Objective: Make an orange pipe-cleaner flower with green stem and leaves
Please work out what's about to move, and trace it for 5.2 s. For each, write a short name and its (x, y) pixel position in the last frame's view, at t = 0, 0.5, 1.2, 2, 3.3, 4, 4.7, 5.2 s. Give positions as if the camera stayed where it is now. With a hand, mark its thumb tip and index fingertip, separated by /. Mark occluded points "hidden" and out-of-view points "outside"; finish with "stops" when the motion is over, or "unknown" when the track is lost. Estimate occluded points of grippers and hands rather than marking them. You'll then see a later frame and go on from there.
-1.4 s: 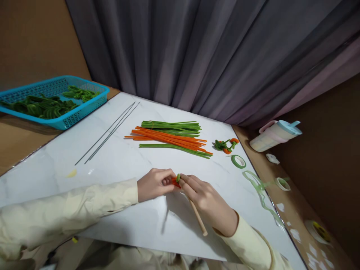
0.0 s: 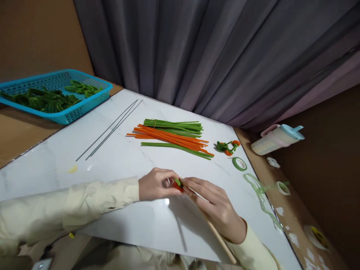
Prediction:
orange pipe-cleaner flower with green stem: (178, 185) (181, 189) (182, 185) (180, 184) (181, 181) stops
wooden stick: (211, 226) (216, 207) (215, 196) (207, 207) (223, 215) (197, 195) (196, 178) (201, 169)
left hand: (182, 193)/(181, 184) (183, 197)/(180, 191) (184, 194)/(179, 186) (181, 190)/(178, 187) (182, 186)/(180, 183) (181, 186)/(181, 181) (181, 185)/(180, 179) (182, 188)/(182, 181)
right hand: (193, 199)/(184, 195) (197, 196)/(185, 199) (194, 185)/(183, 186) (195, 190)/(181, 189) (198, 196)/(192, 197) (185, 193)/(186, 203) (196, 179)/(194, 180) (207, 173)/(202, 171)

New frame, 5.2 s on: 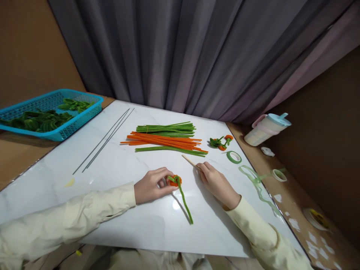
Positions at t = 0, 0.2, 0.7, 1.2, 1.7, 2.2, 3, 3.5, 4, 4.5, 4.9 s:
orange pipe-cleaner flower with green stem: (175, 181) (175, 180) (174, 186) (176, 188) (177, 191) (177, 191) (177, 182) (178, 179) (176, 183) stops
left hand: (176, 188)/(176, 181) (176, 187)/(175, 181) (175, 193)/(174, 187) (177, 197)/(174, 190) (176, 199)/(173, 192) (176, 200)/(173, 194) (178, 189)/(174, 181) (176, 183)/(176, 180) stops
right hand: (201, 170)/(197, 169) (193, 175)/(186, 174) (178, 187)/(179, 188) (181, 188)/(180, 191) (179, 188)/(182, 190) (180, 197)/(182, 194) (178, 178)/(182, 180) (184, 176)/(184, 175) (184, 188)/(180, 190) (182, 189)/(177, 192) (179, 190)/(179, 191)

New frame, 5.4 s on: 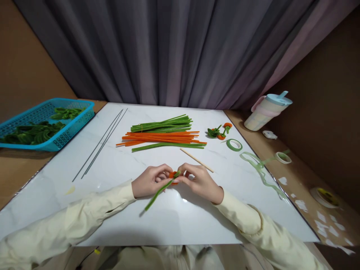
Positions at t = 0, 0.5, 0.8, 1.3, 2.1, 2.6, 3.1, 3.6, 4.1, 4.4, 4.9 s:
left hand: (173, 180)/(173, 177) (175, 184)/(173, 178) (174, 177)/(174, 170) (174, 179)/(173, 174) (173, 178)/(174, 175) (172, 177)/(175, 178) (176, 172)/(175, 176) (176, 176)/(175, 179) (171, 179)/(174, 175) (171, 179)/(174, 176) (172, 183)/(178, 178)
right hand: (175, 178)/(179, 179) (178, 177)/(177, 180) (178, 177)/(176, 179) (177, 176)/(178, 178) (175, 177)/(180, 180) (176, 178)/(179, 182) (183, 176)/(180, 180) (183, 190)/(179, 184) (178, 174)/(184, 187) (179, 178)/(183, 187) (179, 176)/(180, 186)

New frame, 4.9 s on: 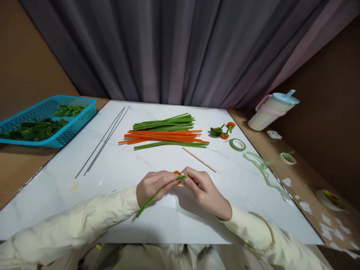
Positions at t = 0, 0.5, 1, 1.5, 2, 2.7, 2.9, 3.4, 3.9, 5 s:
orange pipe-cleaner flower with green stem: (179, 178) (178, 173) (178, 173) (179, 172) (180, 174) (177, 170) (177, 170) (177, 172) (178, 173) (176, 186)
left hand: (174, 182)/(181, 178) (172, 177)/(177, 167) (172, 176)/(178, 168) (171, 175)/(179, 167) (171, 179)/(182, 169) (170, 173)/(177, 164) (170, 174)/(177, 164) (170, 177)/(177, 166) (170, 178)/(178, 168) (181, 177)/(178, 175)
right hand: (182, 176)/(183, 186) (183, 172)/(187, 181) (181, 170)/(186, 181) (183, 169)/(185, 177) (184, 173)/(183, 180) (187, 172)/(183, 168) (187, 173)/(181, 168) (191, 176)/(180, 172) (187, 174)/(180, 167) (187, 177)/(173, 173)

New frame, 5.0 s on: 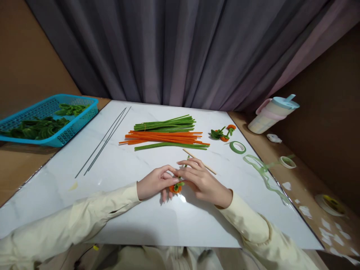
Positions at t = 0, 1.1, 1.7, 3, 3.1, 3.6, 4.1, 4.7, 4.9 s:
orange pipe-cleaner flower with green stem: (176, 187) (176, 176) (177, 177) (175, 178) (175, 178) (176, 178) (175, 180) stops
wooden stick: (200, 162) (200, 162) (198, 160) (197, 209) (197, 209) (201, 214) (200, 213) (201, 218) (202, 220)
left hand: (182, 179)/(178, 177) (177, 173)/(178, 172) (178, 177)/(177, 173) (175, 183)/(178, 175) (175, 184)/(178, 175) (177, 183)/(177, 176) (175, 185)/(178, 178) (177, 186)/(182, 178) (177, 187)/(182, 178)
right hand: (187, 178)/(174, 174) (192, 176)/(182, 172) (201, 163)/(197, 157) (188, 188)/(181, 176) (187, 188)/(182, 174) (188, 189)/(184, 173) (187, 189)/(176, 184) (189, 191)/(180, 183) (189, 192)/(180, 186)

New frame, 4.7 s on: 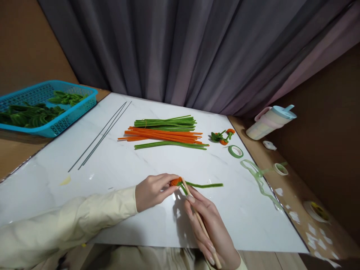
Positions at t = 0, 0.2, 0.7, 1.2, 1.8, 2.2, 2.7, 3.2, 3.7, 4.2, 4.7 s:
orange pipe-cleaner flower with green stem: (177, 182) (177, 183) (177, 183) (176, 183) (176, 186) (176, 185) (176, 196) (174, 199) (173, 202) (178, 193) (178, 182)
wooden stick: (200, 220) (201, 222) (200, 224) (198, 220) (202, 220) (201, 216) (198, 206) (190, 201) (186, 201) (193, 194) (195, 189)
left hand: (177, 187)/(183, 179) (178, 188)/(182, 179) (177, 187)/(182, 180) (177, 186)/(181, 181) (178, 190)/(182, 185) (179, 190)/(179, 185) (178, 199)/(178, 192) (177, 202)/(181, 196) (178, 197)/(180, 196) (179, 200)/(182, 189) (181, 192)/(183, 179)
right hand: (190, 192)/(180, 184) (190, 193)/(180, 187) (189, 195)/(178, 187) (185, 195)/(177, 206) (189, 197)/(179, 198) (188, 197)/(175, 189) (188, 198)/(184, 209) (198, 207)/(179, 205) (206, 210)/(190, 209) (208, 203)/(188, 202) (192, 191)/(186, 201)

